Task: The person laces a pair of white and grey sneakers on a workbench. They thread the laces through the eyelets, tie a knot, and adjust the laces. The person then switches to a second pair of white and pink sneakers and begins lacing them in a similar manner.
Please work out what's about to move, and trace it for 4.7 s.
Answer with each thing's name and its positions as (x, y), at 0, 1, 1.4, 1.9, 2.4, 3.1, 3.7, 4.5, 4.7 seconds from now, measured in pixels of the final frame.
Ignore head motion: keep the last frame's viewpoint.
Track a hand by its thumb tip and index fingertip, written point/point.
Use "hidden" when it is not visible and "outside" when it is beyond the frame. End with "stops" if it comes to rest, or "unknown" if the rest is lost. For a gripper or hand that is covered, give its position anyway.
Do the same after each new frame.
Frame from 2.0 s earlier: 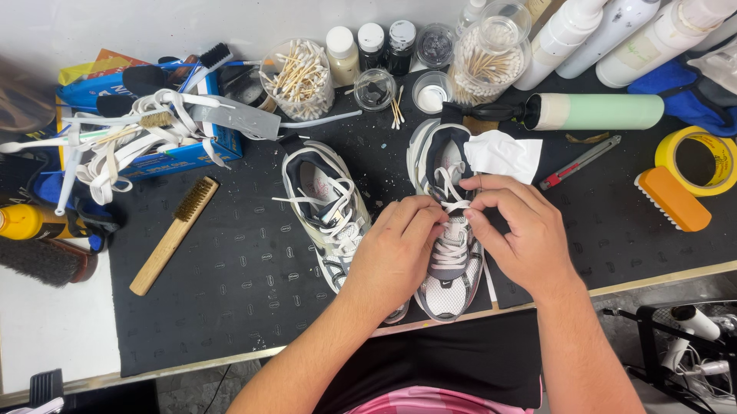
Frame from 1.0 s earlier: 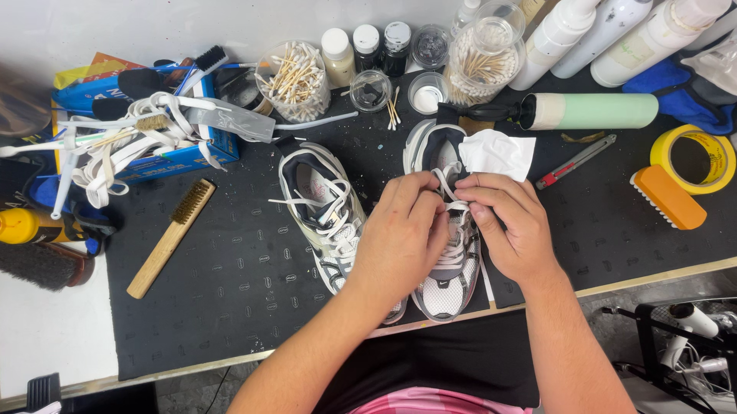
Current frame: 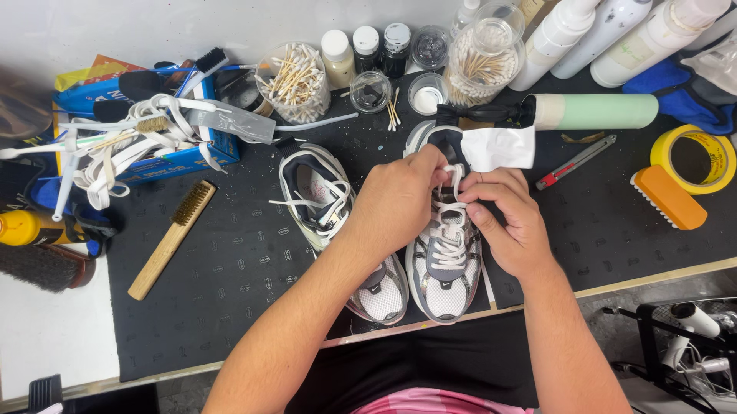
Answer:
white and grey sneaker with paper tag: (442, 223) (442, 224) (444, 225) (445, 224) (451, 220) (458, 219) (463, 225) (456, 227) (453, 227)
white shoelace: (450, 208) (448, 211) (450, 211) (455, 210) (470, 219) (462, 218) (468, 205) (461, 209) (458, 209)
left hand: (440, 177)/(436, 168) (435, 235)/(439, 220) (445, 244)/(434, 215) (433, 228)/(437, 209) (461, 212)/(463, 198) (463, 202)/(459, 186) (475, 168)/(470, 156) (459, 187)/(468, 178) (456, 182)/(460, 177)
right hand: (466, 207)/(464, 198) (452, 211)/(454, 204) (455, 200)/(458, 198) (477, 206)/(479, 196) (444, 247)/(479, 210) (477, 220)/(480, 204) (487, 190)/(489, 183) (481, 202)/(469, 189) (480, 201)/(469, 192)

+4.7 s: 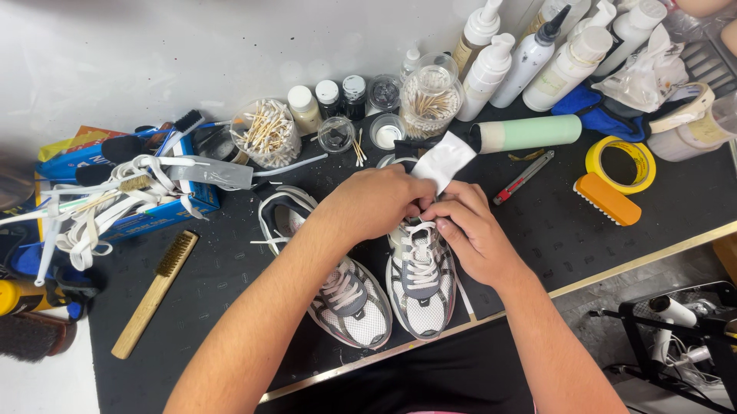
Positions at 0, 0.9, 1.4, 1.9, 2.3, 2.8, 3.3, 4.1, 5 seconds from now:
white and grey sneaker with paper tag: (418, 250) (415, 248) (414, 249) (415, 247) (413, 245) (408, 245) (401, 246) (399, 246) (416, 238)
white shoelace: (420, 233) (415, 234) (414, 234) (415, 230) (412, 231) (410, 228) (400, 233) (395, 244) (431, 262)
left hand: (415, 210)/(418, 205) (403, 214)/(410, 219) (409, 206)/(409, 205) (390, 193)/(388, 186) (349, 188)/(347, 181) (391, 232)/(390, 221) (401, 241)/(393, 226) (383, 261)/(381, 251) (320, 218)/(302, 227)
right hand: (438, 223)/(428, 216) (435, 225)/(427, 218) (431, 226)/(424, 226) (432, 226)/(428, 231) (420, 222)/(415, 205) (433, 195)/(430, 161) (414, 244)/(406, 227) (405, 245)/(406, 233) (394, 227)/(412, 206)

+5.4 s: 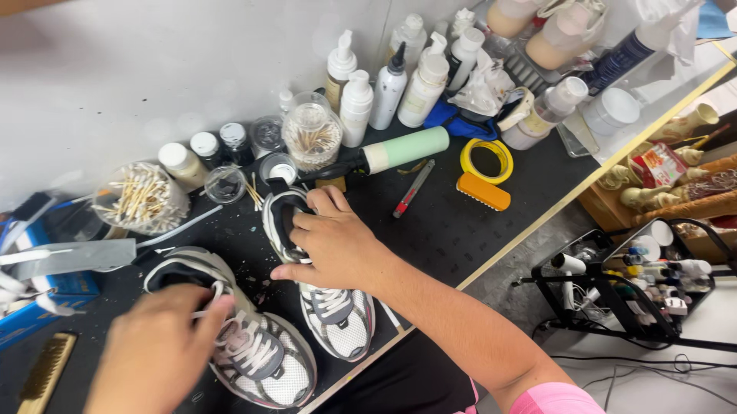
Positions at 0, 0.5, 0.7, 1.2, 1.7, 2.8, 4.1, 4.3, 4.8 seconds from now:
white and grey sneaker with paper tag: (321, 275) (288, 307) (285, 313) (286, 314) (302, 306) (297, 329) (260, 337) (247, 407) (282, 412)
white and grey sneaker: (230, 327) (215, 352) (216, 356) (217, 352) (229, 332) (218, 347) (186, 292) stops
white shoelace: (329, 299) (279, 338) (275, 347) (277, 341) (302, 338) (286, 361) (241, 338) (232, 408) (270, 410)
left hand: (226, 306)/(199, 310) (227, 349)/(190, 318) (244, 398)/(161, 381) (236, 331)/(209, 307) (224, 292)/(214, 287) (224, 328)/(207, 305) (263, 368)/(246, 358) outside outside
right hand: (276, 278)/(303, 245) (250, 301)/(270, 287) (251, 307)/(267, 295) (264, 313)/(266, 286) (265, 314)/(269, 277) (294, 320)/(271, 298) (284, 307)/(263, 298) (258, 400)/(231, 379) outside/(261, 393)

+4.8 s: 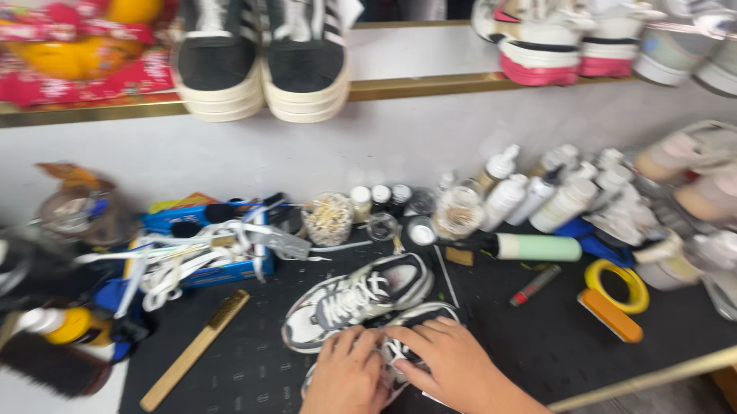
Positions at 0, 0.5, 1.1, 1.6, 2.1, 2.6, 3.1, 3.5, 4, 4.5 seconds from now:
white and grey sneaker with paper tag: (386, 356) (427, 309) (418, 285) stops
white shoelace: (391, 350) (428, 302) (411, 284) (417, 278) (399, 283) (410, 285) (417, 285) (414, 283) (400, 285) (419, 279)
left hand: (379, 388)/(376, 356) (408, 331)/(402, 320) (394, 293)/(387, 280) (397, 303)/(396, 292) (384, 289)/(384, 276) (390, 301)/(390, 289) (401, 302)/(396, 293) (384, 292)/(387, 282) (385, 301)/(382, 290) (394, 291)/(396, 279)
right hand: (400, 368)/(391, 331) (435, 323)/(432, 286) (420, 303)/(409, 285) (427, 302)/(415, 285) (401, 305)/(405, 293) (426, 298)/(422, 283) (424, 304)/(414, 268) (444, 293)/(434, 267) (404, 307)/(402, 291) (444, 294)/(438, 276)

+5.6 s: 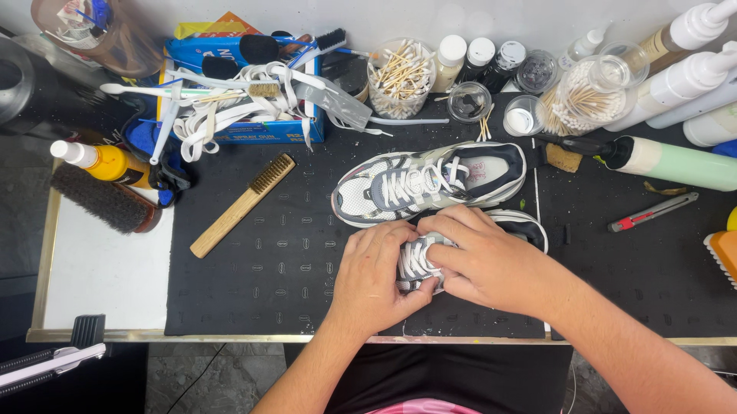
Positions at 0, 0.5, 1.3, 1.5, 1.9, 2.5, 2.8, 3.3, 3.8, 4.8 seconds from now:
white shoelace: (421, 258) (437, 254) (453, 249) (452, 249) (444, 248) (444, 248) (444, 247) (459, 247) stops
left hand: (434, 283)/(414, 234) (425, 273)/(420, 236) (437, 249)/(436, 235) (434, 250)/(433, 237) (428, 250)/(434, 236) (425, 248)/(432, 236) (423, 243)/(430, 233) (447, 249)/(459, 233) (438, 247)/(458, 232) (447, 253)/(469, 235)
right hand: (445, 279)/(435, 258) (466, 266)/(453, 241) (456, 264)/(452, 238) (459, 264)/(452, 237) (455, 251)/(459, 236) (461, 248)/(467, 232) (460, 245)/(464, 235) (472, 265)/(483, 251) (473, 259)/(482, 250) (492, 261)/(486, 244)

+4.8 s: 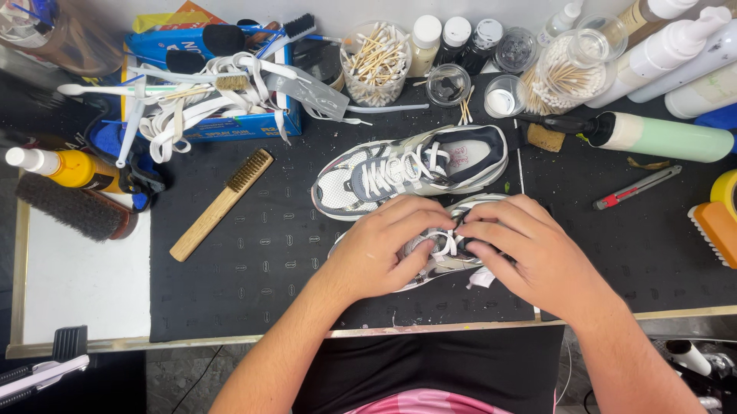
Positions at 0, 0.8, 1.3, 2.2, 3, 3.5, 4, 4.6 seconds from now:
white and grey sneaker with paper tag: (432, 245) (436, 245) (449, 273) (465, 279) (466, 277) (465, 274) (475, 265) (472, 258)
white and grey sneaker: (410, 171) (410, 171) (410, 171) (410, 171) (410, 171) (410, 171) (410, 171) (402, 156)
white shoelace: (444, 243) (451, 242) (452, 272) (469, 280) (470, 274) (468, 271) (483, 274) (472, 273)
left hand: (429, 246)/(450, 227) (428, 258)/(463, 223) (436, 281)/(447, 252) (453, 307)/(467, 251) (440, 294)/(457, 249) (451, 299)/(471, 243) (469, 287)/(494, 257) (380, 196)/(360, 133)
right hand: (475, 251)/(468, 234) (483, 245)/(492, 233) (482, 278)/(478, 255) (489, 294)/(473, 269) (498, 290)/(489, 263) (492, 295)/(480, 262) (506, 286)/(500, 254) (487, 276)/(480, 229)

